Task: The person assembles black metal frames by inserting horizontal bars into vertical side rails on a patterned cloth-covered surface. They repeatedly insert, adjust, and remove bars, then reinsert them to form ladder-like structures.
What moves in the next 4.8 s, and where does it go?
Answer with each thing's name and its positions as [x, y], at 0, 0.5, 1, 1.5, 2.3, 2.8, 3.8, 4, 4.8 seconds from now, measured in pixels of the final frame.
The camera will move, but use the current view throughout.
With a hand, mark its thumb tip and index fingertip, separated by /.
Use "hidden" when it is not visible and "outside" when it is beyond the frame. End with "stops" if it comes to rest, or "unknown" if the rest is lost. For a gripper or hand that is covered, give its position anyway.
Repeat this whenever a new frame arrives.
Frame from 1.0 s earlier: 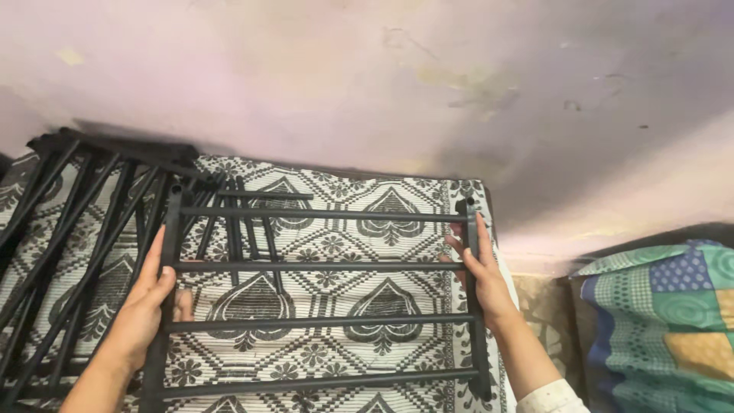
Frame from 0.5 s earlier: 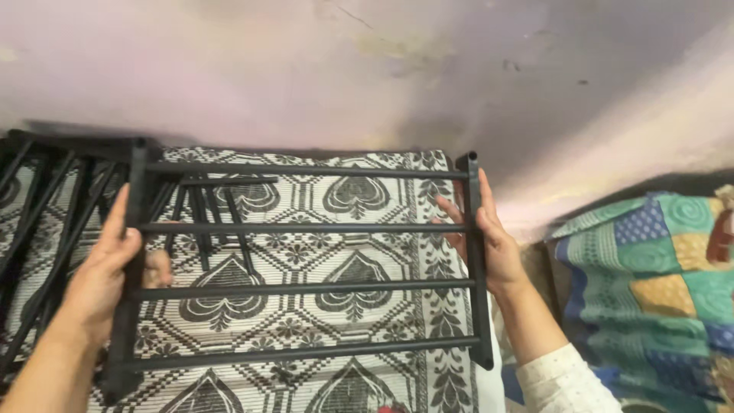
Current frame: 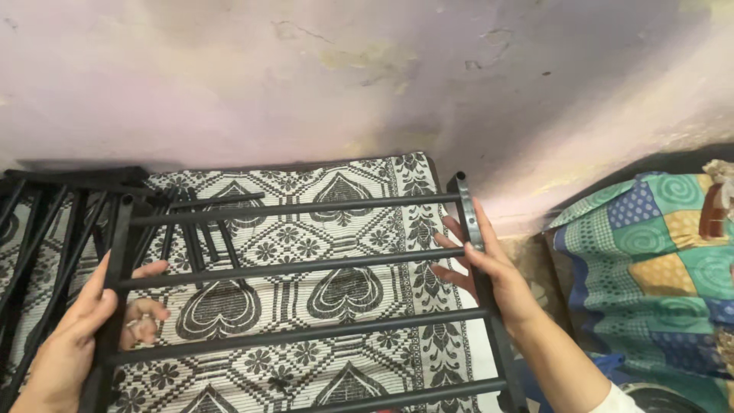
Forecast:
black ladder-like rack frame: [300, 301] [306, 274] [291, 278] [217, 315] [326, 286] [330, 290] [327, 292] [315, 288] [323, 289]
short black rod: [227, 243] [227, 243] [227, 243] [227, 243] [227, 243] [227, 243] hidden hidden [408, 232]
short black rod: [205, 227] [205, 227] [205, 227] [205, 227] hidden hidden hidden [199, 226] [270, 218]
left hand: [113, 287]/[129, 243] [99, 259]/[117, 217] [7, 278]/[34, 223] outside [182, 268]/[193, 251] [217, 283]/[219, 277] [228, 248]/[212, 221] [215, 254]/[210, 221] [286, 235]/[293, 239]
right hand: [471, 244]/[475, 200] [470, 215]/[473, 174] [497, 205]/[487, 166] [442, 238]/[425, 198] [441, 251]/[448, 227] [417, 246]/[427, 224] [257, 297]/[256, 271] [250, 293]/[250, 272] [382, 250]/[386, 243]

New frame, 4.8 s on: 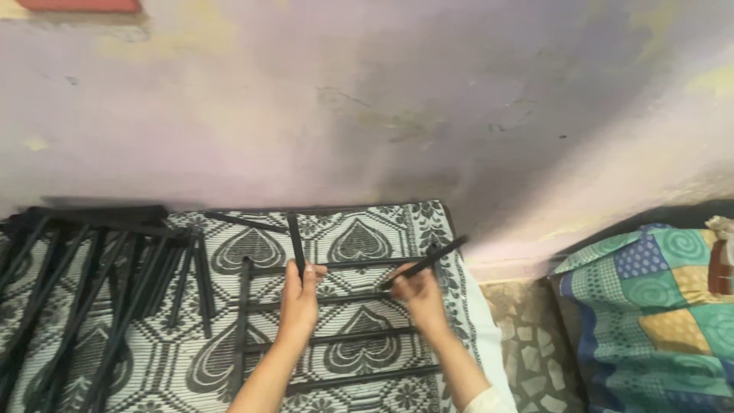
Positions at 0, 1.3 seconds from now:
short black rod: [424, 263] [458, 230]
short black rod: [297, 248] [301, 278]
left hand: [309, 264]/[315, 268] [318, 291]/[315, 282]
right hand: [398, 280]/[401, 272] [431, 240]/[436, 234]

